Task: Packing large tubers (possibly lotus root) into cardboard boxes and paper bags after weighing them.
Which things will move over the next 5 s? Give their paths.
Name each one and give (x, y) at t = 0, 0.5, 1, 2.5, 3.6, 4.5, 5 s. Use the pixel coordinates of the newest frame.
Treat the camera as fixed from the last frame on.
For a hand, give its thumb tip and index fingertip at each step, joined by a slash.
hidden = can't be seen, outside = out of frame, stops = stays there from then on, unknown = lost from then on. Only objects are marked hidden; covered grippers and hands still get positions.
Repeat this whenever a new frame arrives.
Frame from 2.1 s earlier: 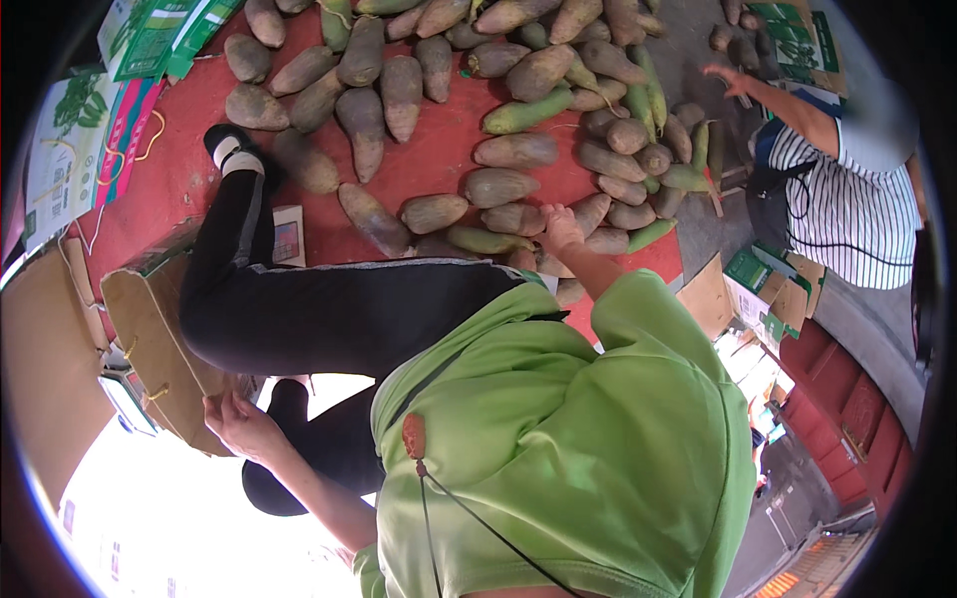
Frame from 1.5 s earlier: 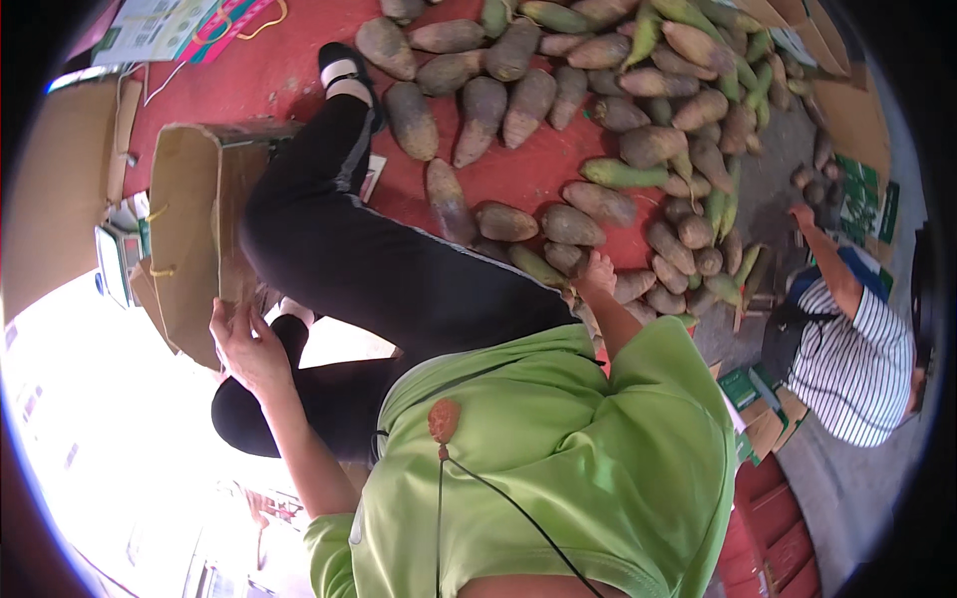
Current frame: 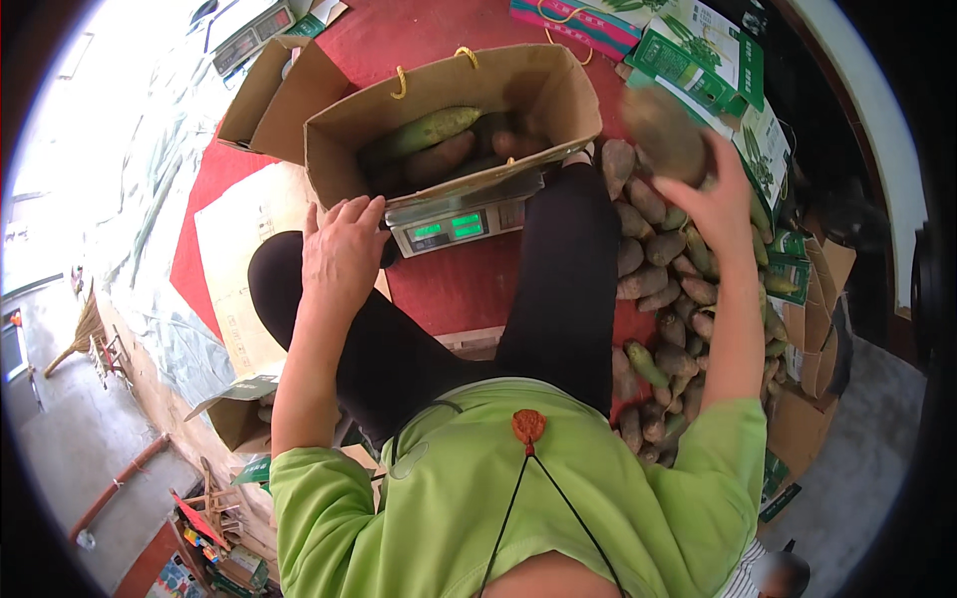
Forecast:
brown tuber: (664, 135) (520, 132) hidden hidden hidden hidden hidden
brown tuber: (659, 295) (659, 295) (659, 295) (659, 295) (661, 298) (656, 313) (699, 229)
left hand: (381, 234)/(379, 201) (382, 220)/(380, 193) (381, 218)/(379, 190) (365, 211)/(366, 185) (362, 210)/(361, 186) (381, 214)/(382, 190) (386, 215)/(389, 190)
right hand: (667, 179)/(698, 130) (513, 111)/(526, 56) (624, 333)/(626, 325) (625, 319)/(624, 318) (652, 311)/(669, 317) (647, 318)/(670, 328) (697, 241)/(719, 229)

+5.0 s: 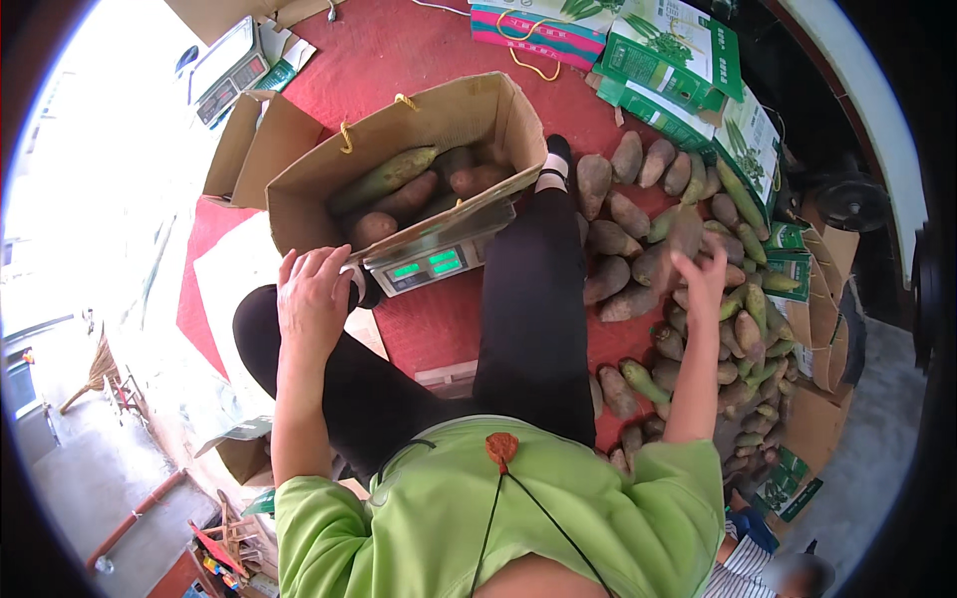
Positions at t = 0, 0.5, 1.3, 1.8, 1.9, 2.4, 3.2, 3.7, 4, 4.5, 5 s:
open cardboard box with yellow handles: (407, 172) (395, 186) (419, 174) (400, 170) (405, 171) (402, 171) (332, 183) (164, 328) (192, 386) (237, 402) (154, 468)
brown tuber: (683, 239) (455, 108) (452, 156) (452, 156) (452, 156) (452, 156) (452, 156) (452, 156) (452, 156) hidden hidden
left hand: (345, 271)/(345, 247) (343, 268)/(342, 245) (352, 260)/(350, 239) (334, 267)/(333, 245) (333, 268)/(332, 245) (274, 226)/(260, 243) (273, 232)/(276, 235) (186, 341)/(188, 343) (201, 398)/(200, 402) (195, 392)/(193, 392) (244, 301)/(246, 290)
right hand: (676, 256)/(702, 238) (476, 155)/(456, 75) (615, 334)/(616, 323) (593, 343)/(592, 344) (599, 332)/(603, 328) (586, 149)/(593, 156) (492, 76)/(516, 73) (264, 188)/(280, 175) (266, 322)/(272, 314) (226, 324)/(236, 312) (471, 120)/(478, 121)

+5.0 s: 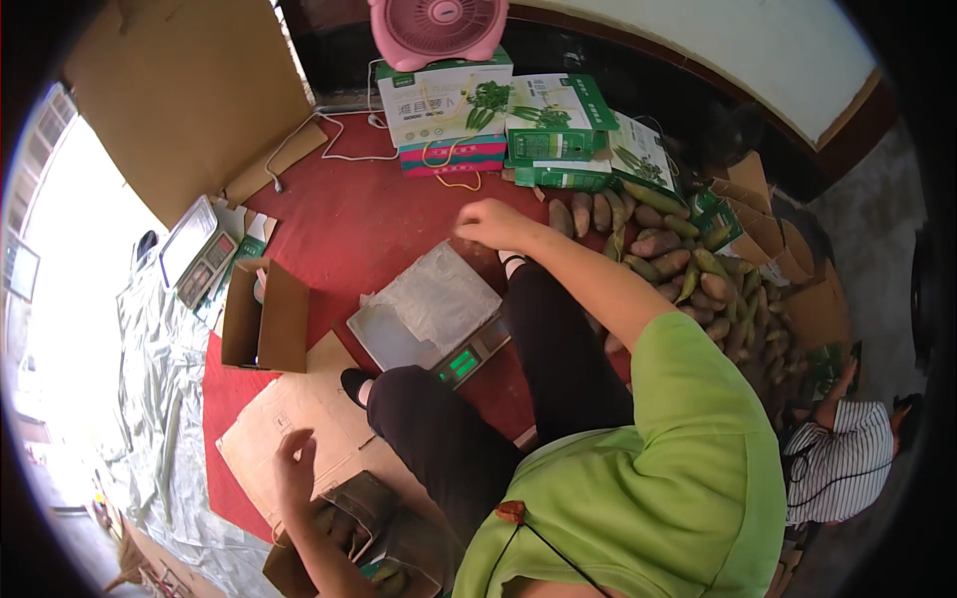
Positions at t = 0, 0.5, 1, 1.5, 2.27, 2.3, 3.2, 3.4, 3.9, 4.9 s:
green and white printed box with flaps: (556, 120) (556, 120) (556, 120) (556, 117) (595, 157) (597, 156) (508, 160) (417, 199) (412, 278) (417, 280)
left hand: (311, 442)/(309, 433) (405, 348)/(404, 339) (386, 352)/(383, 348) (391, 341)/(387, 343) (388, 354)/(385, 350) (389, 354)/(385, 350) (366, 366)/(359, 358) (354, 371)/(328, 332) (382, 356)/(388, 344) (368, 374)/(370, 362)
right hand: (460, 234)/(461, 235) (583, 260)/(584, 256) (571, 194)/(576, 187) (567, 155)/(572, 153) (631, 189)/(635, 192) (637, 191)/(641, 195) (582, 166)/(581, 152) (530, 191)/(525, 173) (517, 236)/(504, 223) (592, 403)/(587, 399)

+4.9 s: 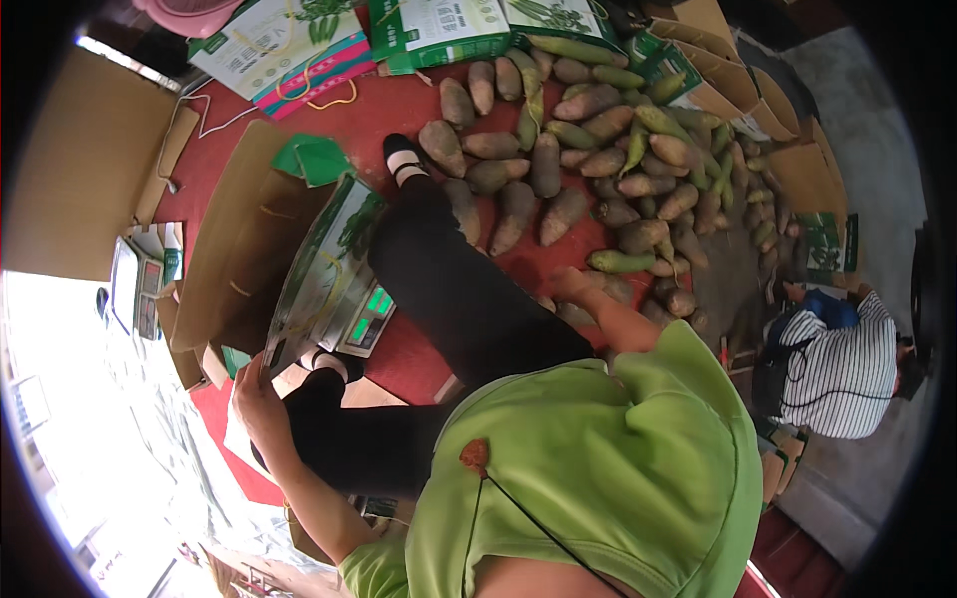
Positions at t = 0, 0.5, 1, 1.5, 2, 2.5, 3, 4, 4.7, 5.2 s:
green and white printed box with flaps: (277, 254) (297, 247) (295, 236) (287, 237) (280, 235) (252, 270) (237, 287) (289, 238) (293, 238) (299, 240)
brown tuber: (496, 173) (496, 173) (496, 173) (520, 169) (510, 150) (396, 45) (267, 287) hidden hidden hidden
tapered green radish: (636, 147) (636, 147) (636, 147) (636, 147) (636, 147) (636, 147) (636, 147) (636, 147) (636, 147) (657, 147)
left hand: (263, 370)/(263, 356) (272, 350)/(266, 328) (279, 348)/(276, 325) (289, 366)/(280, 332) (288, 360)/(283, 332) (301, 345)/(294, 324) (307, 346)/(296, 324) (287, 356)/(282, 329) (276, 356)/(272, 334) (277, 360)/(274, 334)
right hand: (553, 297)/(548, 292) (553, 293)/(549, 290) (529, 209)/(525, 185) (505, 196)/(491, 168) (517, 171)/(514, 134) (437, 36)/outside (296, 284)/(251, 279) (475, 154)/(472, 143) (632, 178)/(637, 176) (637, 176)/(640, 177)

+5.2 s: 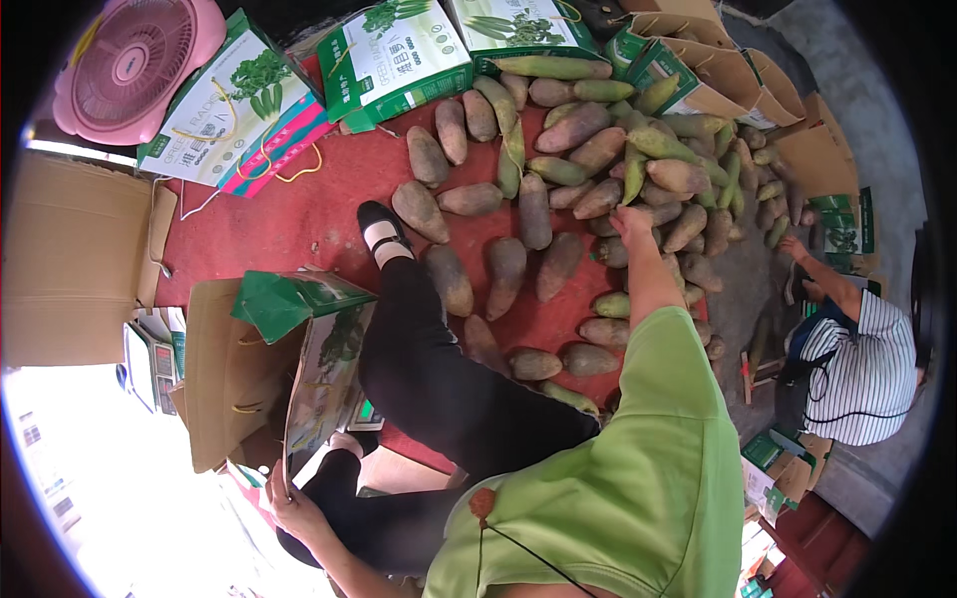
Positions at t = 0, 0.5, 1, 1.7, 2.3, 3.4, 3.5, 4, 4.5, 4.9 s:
green and white printed box with flaps: (277, 374) (269, 384) (261, 393) (260, 412) (264, 418) (273, 373) (273, 375) (275, 377) (272, 376) (270, 387)
tapered green radish: (634, 172) (630, 169) (609, 177) (345, 219) (262, 432) hidden hidden hidden hidden (302, 369)
mottled brown tuber: (685, 227) (685, 227) (685, 227) (685, 227) (685, 227) (685, 227) (685, 227) (665, 236) (656, 240) (627, 250)
left hand: (287, 484)/(278, 463) (297, 490)/(284, 462) (300, 475)/(288, 457) (306, 471)/(292, 457) (308, 476)/(293, 457) (293, 474)/(282, 454) (291, 477)/(280, 457) (287, 480)/(277, 461) (286, 483)/(277, 463) (303, 483)/(290, 459)
right hand: (618, 204)/(621, 203) (621, 194)/(623, 200) (643, 180)/(649, 184) (384, 162)/(354, 140) (223, 453)/(218, 447) (611, 271)/(615, 264) (634, 259)/(641, 247) (669, 231)/(696, 207) (657, 241)/(683, 223) (637, 247)/(661, 214)

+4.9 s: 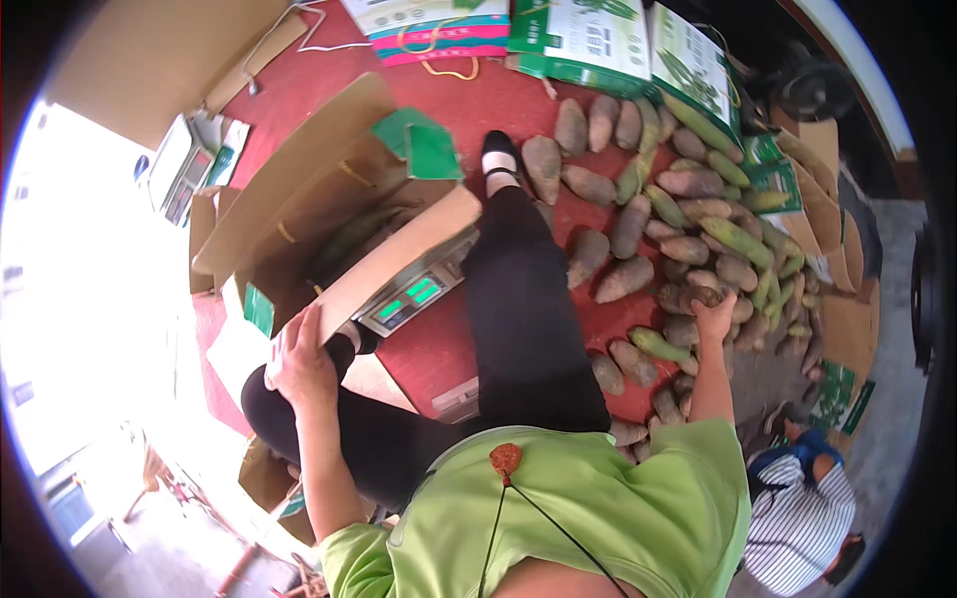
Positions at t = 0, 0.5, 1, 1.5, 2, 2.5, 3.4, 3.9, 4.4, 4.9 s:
green and white printed box with flaps: (341, 224) (339, 229) (323, 236) (344, 212) (345, 217) (332, 219) (340, 221) (333, 231) (319, 242) (338, 222)
mottled brown tuber: (691, 298) (614, 154) (330, 217) hidden hidden hidden hidden hidden hidden hidden
stout brown tuber: (682, 330) (682, 330) (682, 330) (682, 330) (682, 330) (681, 327) (681, 296) (607, 135) (331, 225) (387, 191)
left hand: (310, 340)/(314, 308) (319, 332)/(320, 306) (321, 333)/(321, 305) (305, 330)/(308, 301) (297, 327)/(299, 299) (289, 329)/(291, 304) (316, 341)/(315, 308) (326, 336)/(322, 310) (331, 336)/(326, 309) (314, 333)/(315, 304)
right hand: (696, 302)/(726, 288) (652, 184)/(692, 118) (350, 234)/(329, 160) (578, 234)/(584, 221) (651, 337)/(658, 332) (684, 331)/(697, 344) (666, 299)/(693, 295) (601, 173)/(643, 88) (374, 219)/(305, 185) (524, 126)/(520, 89)

